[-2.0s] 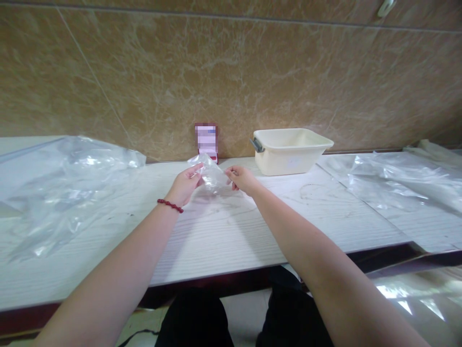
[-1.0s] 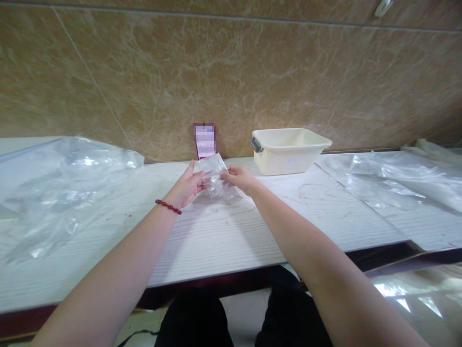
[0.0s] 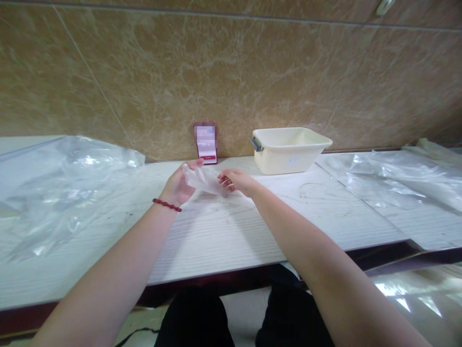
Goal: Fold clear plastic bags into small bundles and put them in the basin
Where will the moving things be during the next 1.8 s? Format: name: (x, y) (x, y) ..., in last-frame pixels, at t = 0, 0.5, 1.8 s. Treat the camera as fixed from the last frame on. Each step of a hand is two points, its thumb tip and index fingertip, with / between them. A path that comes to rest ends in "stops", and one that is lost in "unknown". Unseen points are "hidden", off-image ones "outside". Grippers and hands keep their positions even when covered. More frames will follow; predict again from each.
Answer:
small folded clear plastic bag: (207, 181) (204, 193) (211, 187)
left hand: (196, 166)/(194, 169) (201, 169)/(196, 180) (206, 169)/(204, 162)
right hand: (222, 168)/(219, 179) (211, 180)/(208, 185) (212, 176)/(214, 178)

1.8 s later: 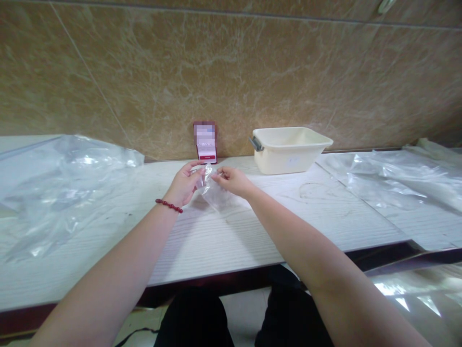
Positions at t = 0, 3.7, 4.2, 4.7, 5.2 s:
small folded clear plastic bag: (211, 187) hidden hidden (287, 146) hidden
left hand: (206, 169)/(204, 162) (219, 188)/(220, 178) (219, 188)/(223, 182) (219, 188)/(224, 185) (220, 189)/(224, 186)

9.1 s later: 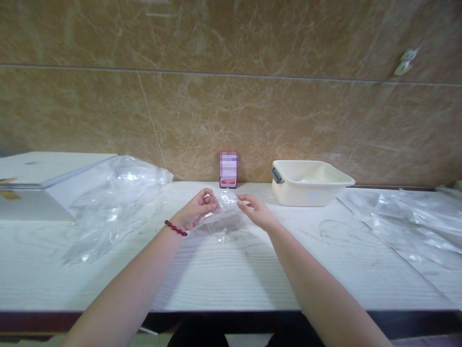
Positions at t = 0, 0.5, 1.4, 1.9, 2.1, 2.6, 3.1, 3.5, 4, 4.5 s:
clear plastic bag: (223, 215) (229, 219) (231, 207) (235, 173) (238, 163) (234, 183) (234, 189) (237, 182) (236, 183) (247, 184)
left hand: (216, 207)/(212, 197) (208, 205)/(212, 206) (214, 186)/(215, 180) (220, 156)/(212, 150) (222, 153)/(209, 139) (218, 177)/(213, 171) (220, 185)/(218, 183) (214, 177)/(215, 176) (212, 177)/(214, 178) (219, 182)/(220, 174)
right hand: (238, 202)/(235, 200) (237, 204)/(236, 206) (247, 194)/(246, 197) (245, 152)/(240, 155) (245, 145)/(241, 145) (248, 181)/(242, 182) (251, 186)/(245, 184) (257, 173)/(251, 171) (256, 165)/(252, 167) (264, 159)/(259, 159)

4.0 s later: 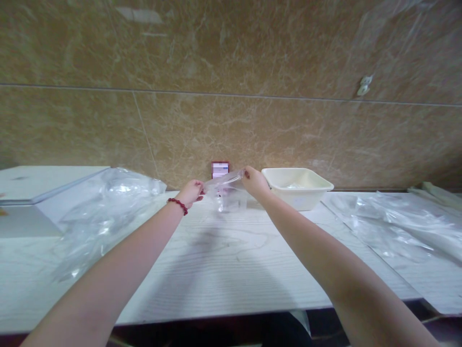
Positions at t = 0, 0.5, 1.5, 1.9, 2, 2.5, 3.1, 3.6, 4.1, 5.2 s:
clear plastic bag: (226, 192) (237, 192) (235, 174) (231, 175) (231, 178) (226, 219) (225, 232) (222, 233) (221, 234) (227, 229)
left hand: (204, 186)/(206, 187) (210, 191)/(211, 184) (216, 175)/(219, 163) (210, 168)/(214, 164) (210, 171)/(215, 168) (211, 234)/(221, 229) (201, 262)/(213, 250) (238, 296)/(243, 266) unknown
right hand: (244, 174)/(240, 176) (251, 169)/(247, 169) (244, 155)/(243, 165) (243, 158)/(239, 163) (243, 164)/(238, 167) (242, 230)/(233, 226) (252, 263)/(240, 251) (223, 245)/(215, 234) (227, 225)/(223, 212) (221, 246)/(226, 224)

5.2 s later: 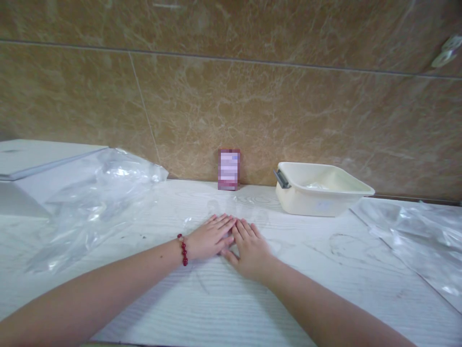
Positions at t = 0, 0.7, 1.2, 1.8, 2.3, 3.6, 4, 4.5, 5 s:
clear plastic bag: (232, 229) (228, 231) (224, 232) (223, 232) stops
left hand: (234, 238)/(237, 219) (205, 200)/(204, 190) (196, 221)/(192, 225) (199, 223)/(199, 212) (206, 221)/(205, 212) (208, 219)/(208, 220) (200, 239)/(208, 226) (204, 248)/(213, 230) (202, 246)/(212, 226)
right hand: (225, 251)/(233, 224) (225, 251)/(231, 223) (215, 245)/(214, 241) (211, 252)/(204, 246) (214, 245)/(204, 238) (223, 229)/(217, 225) (228, 230)/(221, 233) (229, 229)/(222, 233) (234, 226)/(224, 227)

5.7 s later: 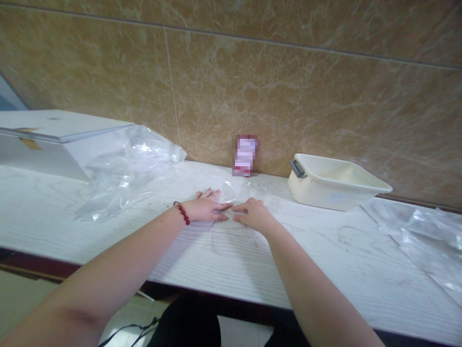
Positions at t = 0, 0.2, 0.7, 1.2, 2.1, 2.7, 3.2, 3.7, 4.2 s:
clear plastic bag: (239, 215) (240, 217) (241, 217) (248, 220) (260, 210) (262, 208) (259, 206) stops
left hand: (227, 219)/(230, 206) (224, 223)/(228, 205) (221, 232)/(229, 205) (220, 227)/(226, 194) (267, 225)/(268, 212) (267, 207)/(264, 201) (261, 197)/(260, 200) (255, 202)/(255, 201) (251, 203)/(254, 200)
right hand: (234, 217)/(232, 208) (238, 217)/(237, 207) (252, 214)/(251, 203) (277, 203)/(280, 199) (280, 197)/(278, 198) (274, 203)/(273, 195) (267, 202)/(265, 195) (270, 212)/(265, 207) (269, 211)/(264, 205)

